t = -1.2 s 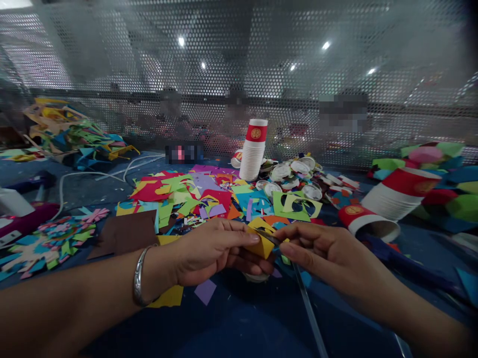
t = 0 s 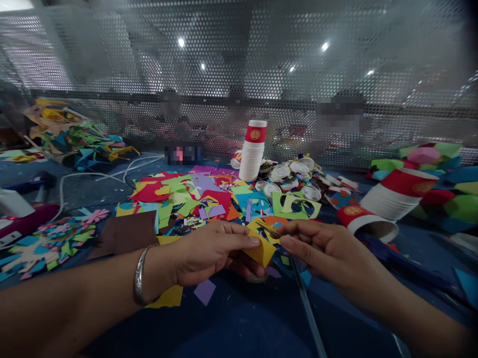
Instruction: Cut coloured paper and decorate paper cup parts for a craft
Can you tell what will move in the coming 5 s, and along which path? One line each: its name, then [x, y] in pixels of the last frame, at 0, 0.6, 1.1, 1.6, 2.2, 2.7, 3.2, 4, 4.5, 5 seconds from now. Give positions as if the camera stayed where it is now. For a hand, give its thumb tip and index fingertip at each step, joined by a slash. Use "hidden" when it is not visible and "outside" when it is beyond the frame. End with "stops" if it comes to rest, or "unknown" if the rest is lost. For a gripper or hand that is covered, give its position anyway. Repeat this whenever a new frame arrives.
small yellow paper piece: [261, 246] [248, 229] [245, 221] [245, 218] [247, 223] [258, 236] [259, 238] stops
dark metal scissors: [281, 239] [297, 236] [291, 239] [288, 241] [290, 241] [291, 243] [289, 246] [291, 248] [287, 249] [285, 248]
left hand: [264, 240]/[270, 256] [251, 225]/[249, 232] [250, 219]/[248, 223] [249, 217]/[240, 217] [250, 224]/[244, 223] [264, 238]/[254, 238] [263, 245]/[253, 245] [261, 249]/[251, 244] [262, 252]/[253, 248] [265, 252]/[253, 247]
right hand: [277, 238]/[267, 236] [288, 237]/[288, 228] [285, 229]/[278, 228] [281, 231]/[291, 259] [285, 229]/[296, 261] [284, 231]/[294, 258] [281, 233]/[294, 260] [284, 235]/[297, 258] [280, 236]/[291, 260] [277, 238]/[288, 260]

